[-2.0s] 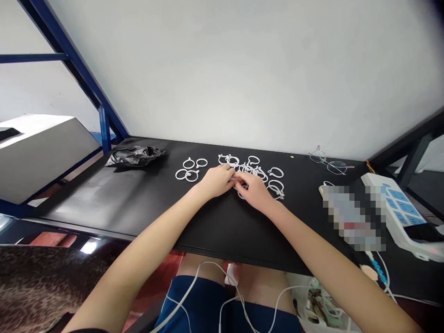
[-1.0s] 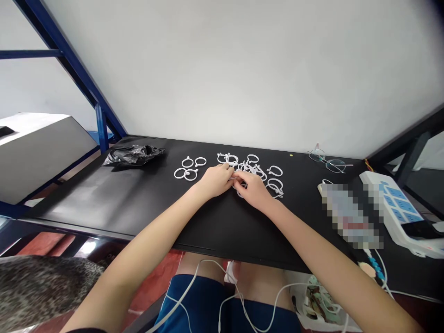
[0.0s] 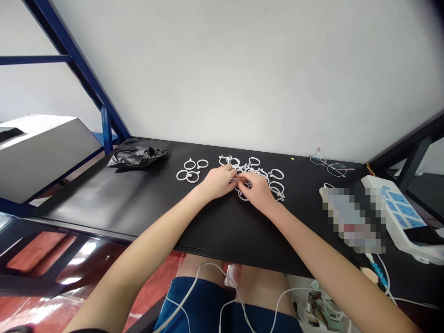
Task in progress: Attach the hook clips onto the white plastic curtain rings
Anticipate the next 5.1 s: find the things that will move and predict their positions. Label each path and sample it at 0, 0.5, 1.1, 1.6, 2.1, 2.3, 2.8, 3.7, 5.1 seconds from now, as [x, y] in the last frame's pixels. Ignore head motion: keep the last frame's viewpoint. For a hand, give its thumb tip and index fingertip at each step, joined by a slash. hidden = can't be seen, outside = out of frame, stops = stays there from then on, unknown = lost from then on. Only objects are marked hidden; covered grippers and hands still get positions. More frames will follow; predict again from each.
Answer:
white plastic curtain ring: [234, 177] [235, 177] [235, 175] [238, 174] [238, 172] [237, 173] [235, 177] [204, 168] [200, 169]
white plastic curtain ring: hidden hidden [229, 187] [229, 187] [229, 187] [229, 187] [229, 187] [229, 187] [233, 178]
small white hook clip: [237, 176] [237, 175] [239, 175] [243, 173] [245, 170] [243, 171] [236, 176] hidden hidden
left hand: [235, 180]/[233, 180] [238, 179]/[234, 180] [238, 178]/[237, 178] [241, 180]/[241, 181] [244, 181]/[243, 168] [242, 181]/[249, 168] [239, 184]/[244, 180] [208, 168]/[206, 168] [237, 179]/[235, 182]
right hand: [240, 180]/[235, 180] [241, 179]/[236, 179] [241, 177]/[239, 180] [246, 173]/[248, 158] [245, 173]/[243, 167] [245, 174]/[240, 172] [239, 178]/[236, 180] [249, 174]/[243, 172] [245, 176]/[241, 176]

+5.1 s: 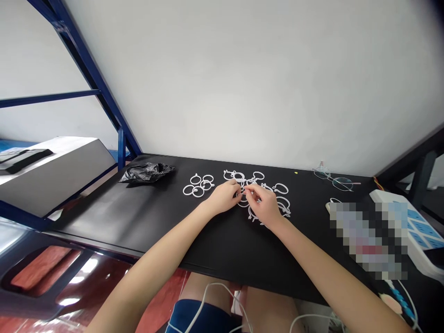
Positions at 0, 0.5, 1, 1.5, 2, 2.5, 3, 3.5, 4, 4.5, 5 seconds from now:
left hand: [241, 194]/[239, 197] [247, 188]/[244, 191] [241, 184]/[245, 181] [237, 186]/[245, 181] [243, 180]/[243, 188] [244, 177]/[236, 193] [242, 181]/[244, 188] [243, 183]/[239, 197] stops
right hand: [248, 191]/[244, 191] [250, 188]/[248, 184] [246, 191]/[244, 193] [240, 197]/[240, 195] [244, 193]/[241, 194] [241, 197]/[238, 195] [244, 194]/[241, 196] [242, 198]/[241, 199] [241, 198]/[239, 201] stops

